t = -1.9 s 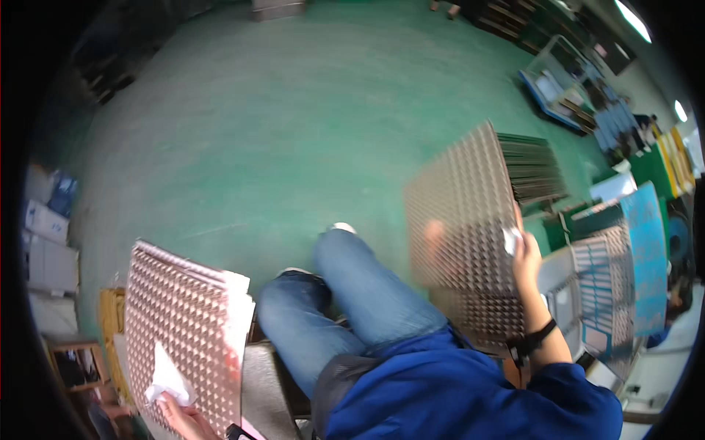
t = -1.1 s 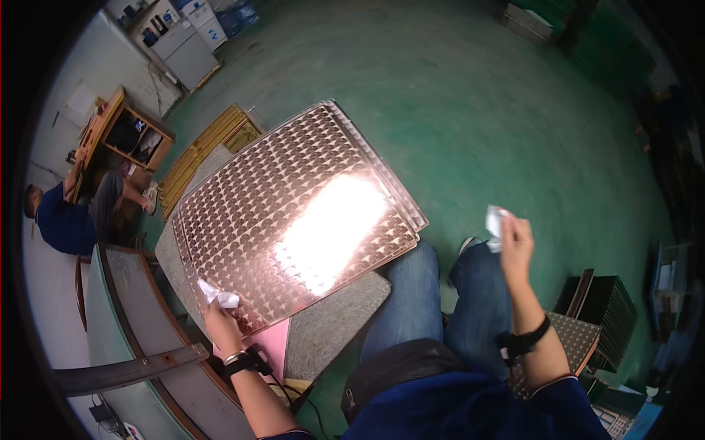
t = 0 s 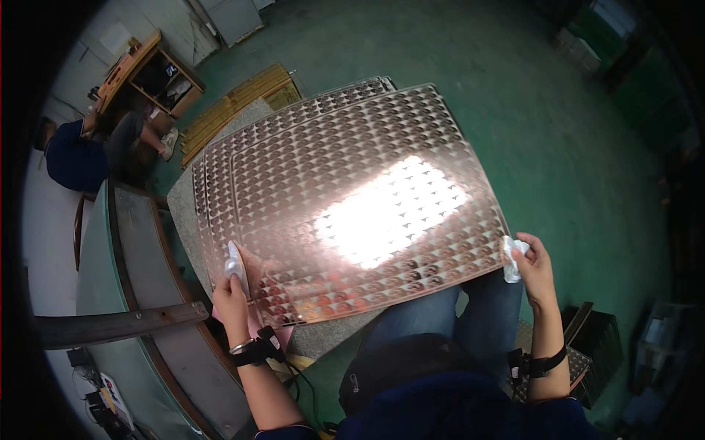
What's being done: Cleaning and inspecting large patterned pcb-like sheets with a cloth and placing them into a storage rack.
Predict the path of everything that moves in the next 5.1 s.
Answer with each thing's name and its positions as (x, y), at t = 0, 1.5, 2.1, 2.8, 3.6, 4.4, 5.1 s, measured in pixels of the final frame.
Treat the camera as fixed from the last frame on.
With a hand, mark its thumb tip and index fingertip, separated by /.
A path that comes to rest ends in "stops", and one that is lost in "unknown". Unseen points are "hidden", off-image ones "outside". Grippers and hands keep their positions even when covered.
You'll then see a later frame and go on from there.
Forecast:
patterned copper sheet: (358, 209) (383, 222) (389, 196) (403, 246) (443, 228) (423, 198) (414, 213)
white wiping cloth: (235, 266) (256, 254) (245, 247) (194, 199) (247, 232) (249, 217) (258, 237)
white wiping cloth: (512, 256) (508, 220) hidden hidden (589, 182) (563, 213) (553, 230)
left hand: (232, 276)/(235, 277) (263, 259)/(259, 260) (243, 253)/(243, 249) (212, 233)/(208, 216) (253, 254)/(258, 234) (246, 230)/(250, 229) (255, 238)/(263, 231)
right hand: (512, 253)/(514, 237) (510, 202)/(507, 204) (538, 195)/(528, 208) (582, 197)/(582, 189) (602, 201)/(580, 184) (562, 220)/(551, 208) (562, 220)/(553, 218)

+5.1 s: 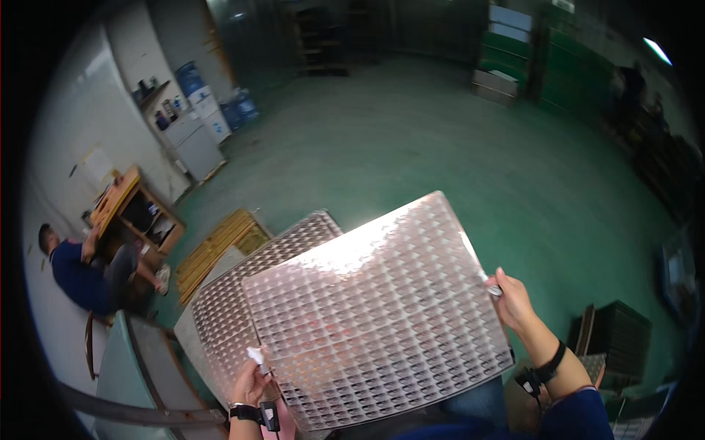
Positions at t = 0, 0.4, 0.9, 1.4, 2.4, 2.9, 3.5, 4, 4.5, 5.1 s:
patterned copper sheet: (374, 317) (358, 327) (370, 317) (416, 315) (586, 227) (551, 382) (541, 412) (505, 407) stops
patterned copper sheet: (237, 302) (237, 302) (237, 302) (237, 302) (237, 302) (237, 302) (237, 302) (302, 309) (295, 315) (355, 334)
white wiping cloth: (257, 357) (271, 361) (264, 318) (284, 314) (252, 282) (307, 330) (266, 338) (239, 378) (240, 378) (253, 375)
white wiping cloth: (492, 287) (512, 272) (533, 254) (551, 273) (635, 323) (576, 396) (598, 372) (414, 317) (413, 318) (514, 309)
left hand: (255, 358)/(260, 353) (274, 363)/(277, 355) (268, 322)/(274, 314) (288, 324)/(291, 306) (254, 292)/(258, 280) (310, 334)/(313, 326) (264, 345)/(257, 332) (236, 385)/(229, 376) (240, 386)/(233, 377) (252, 379)/(248, 376)
right hand: (497, 275)/(489, 277) (505, 278)/(497, 281) (534, 256)/(524, 254) (549, 269)/(542, 270) (641, 316)/(636, 308) (579, 395)/(579, 395) (600, 368)/(600, 367) (415, 312)/(417, 307) (404, 315)/(410, 307) (512, 304)/(515, 306)

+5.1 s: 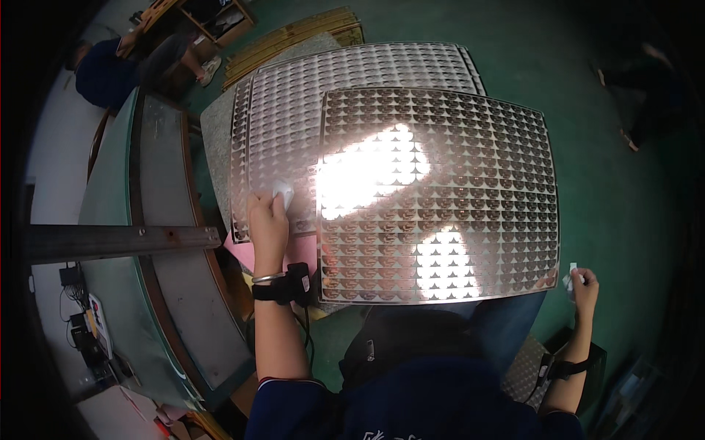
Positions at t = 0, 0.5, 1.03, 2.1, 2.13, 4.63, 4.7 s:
patterned copper sheet: (438, 196) (434, 195) (442, 200) (477, 166) (476, 165) (563, 229) (568, 230)
white wiping cloth: (282, 195) (319, 202) (314, 201) (299, 202) (299, 202) hidden hidden
white wiping cloth: (571, 277) (549, 233) (557, 234) (585, 244) (586, 243) hidden hidden
left hand: (278, 199)/(274, 194) (311, 211)/(310, 198) (309, 207)/(304, 199) (293, 184)/(293, 183) (295, 184)/(294, 183) (405, 174)/(401, 151) (419, 168)/(418, 145)
right hand: (573, 271)/(572, 274) (560, 214)/(560, 215) (566, 218)/(567, 221) (601, 224)/(589, 224) (601, 225)/(589, 225) (611, 310)/(609, 295) (610, 311)/(608, 297)

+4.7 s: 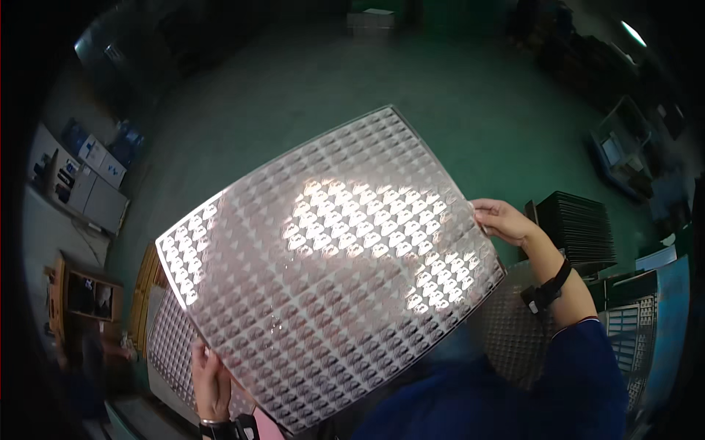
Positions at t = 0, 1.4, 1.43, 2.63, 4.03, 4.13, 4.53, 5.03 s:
patterned copper sheet: (328, 264) (327, 259) (327, 259) (528, 226) (450, 363) stops
patterned copper sheet: (174, 343) (174, 343) (174, 343) (174, 343) (227, 326) (227, 326) (231, 331) (293, 306)
white wiping cloth: hidden hidden hidden (182, 377) (225, 408) stops
white wiping cloth: hidden hidden hidden hidden (305, 272) (313, 273) (329, 284) (416, 263)
left hand: (212, 355)/(208, 339) (216, 326)/(219, 311) (216, 326)/(218, 311) (169, 379)/(169, 373) (240, 408)/(218, 397) (243, 408)/(217, 395) (236, 412)/(224, 400) (222, 417)/(214, 407)
right hand: (472, 218)/(460, 212) (479, 227)/(470, 221) (479, 228)/(471, 221) (598, 233)/(596, 230) (311, 274)/(313, 271) (315, 269)/(318, 267) (323, 279)/(324, 276) (411, 251)/(412, 251)

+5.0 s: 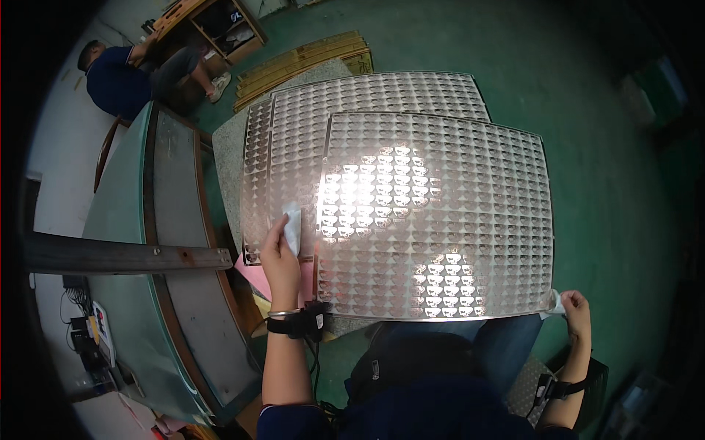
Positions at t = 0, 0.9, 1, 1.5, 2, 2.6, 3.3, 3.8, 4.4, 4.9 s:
patterned copper sheet: (435, 214) (450, 218) (450, 218) (469, 202) (488, 186) (570, 297) (551, 265) (558, 225) (577, 198) (538, 203)
white wiping cloth: (292, 227) (314, 241) (313, 241) (314, 244) (305, 234) (290, 143) (366, 155) (334, 151) (313, 144) (334, 146)
white wiping cloth: (554, 305) (547, 240) (543, 238) (558, 241) (567, 252) (629, 224) (647, 246) (628, 267) (610, 283) hidden
left hand: (283, 237)/(286, 219) (311, 249)/(305, 222) (313, 248)/(303, 221) (314, 249)/(306, 228) (309, 241)/(304, 228) (286, 175)/(283, 155) (373, 186)/(385, 175) (336, 177)/(342, 164) (321, 167)/(323, 155) (335, 164)/(336, 156)
right hand: (563, 295)/(561, 296) (550, 245)/(554, 237) (547, 241)/(554, 233) (570, 227)/(563, 226) (585, 240)/(577, 236) (628, 250)/(626, 244) (607, 243)/(604, 237) (599, 296)/(597, 287) (613, 281)/(602, 280) (611, 272)/(603, 287)

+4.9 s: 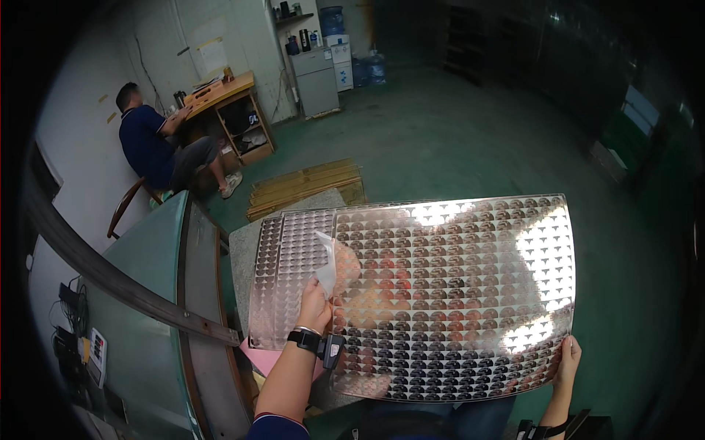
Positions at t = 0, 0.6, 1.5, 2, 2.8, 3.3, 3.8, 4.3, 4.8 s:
patterned copper sheet: (454, 299) (449, 300) (454, 299) (616, 288) outside outside stops
patterned copper sheet: (303, 253) (303, 253) (303, 253) (303, 253) (303, 253) (366, 279) (380, 276) (390, 264) (423, 269)
white wiping cloth: (326, 264) (320, 321) (292, 306) (277, 298) (279, 300) (267, 310) (267, 309) hidden hidden
white wiping cloth: hidden hidden hidden hidden hidden (504, 317) (494, 300) (501, 335) (526, 339)
left hand: (327, 277)/(328, 272) (311, 315)/(305, 315) (314, 301)/(321, 312) (265, 291)/(267, 272) (268, 312)/(260, 298) (272, 313)/(269, 299) (272, 312)/(271, 300) (257, 279)/(265, 280) (256, 278)/(266, 276)
right hand: (567, 335)/(562, 350) (570, 334)/(564, 350) (555, 342)/(546, 345) (637, 410)/(638, 399) outside (510, 317)/(500, 303) (482, 289)/(476, 289) (494, 323)/(489, 316) (525, 325)/(517, 333)

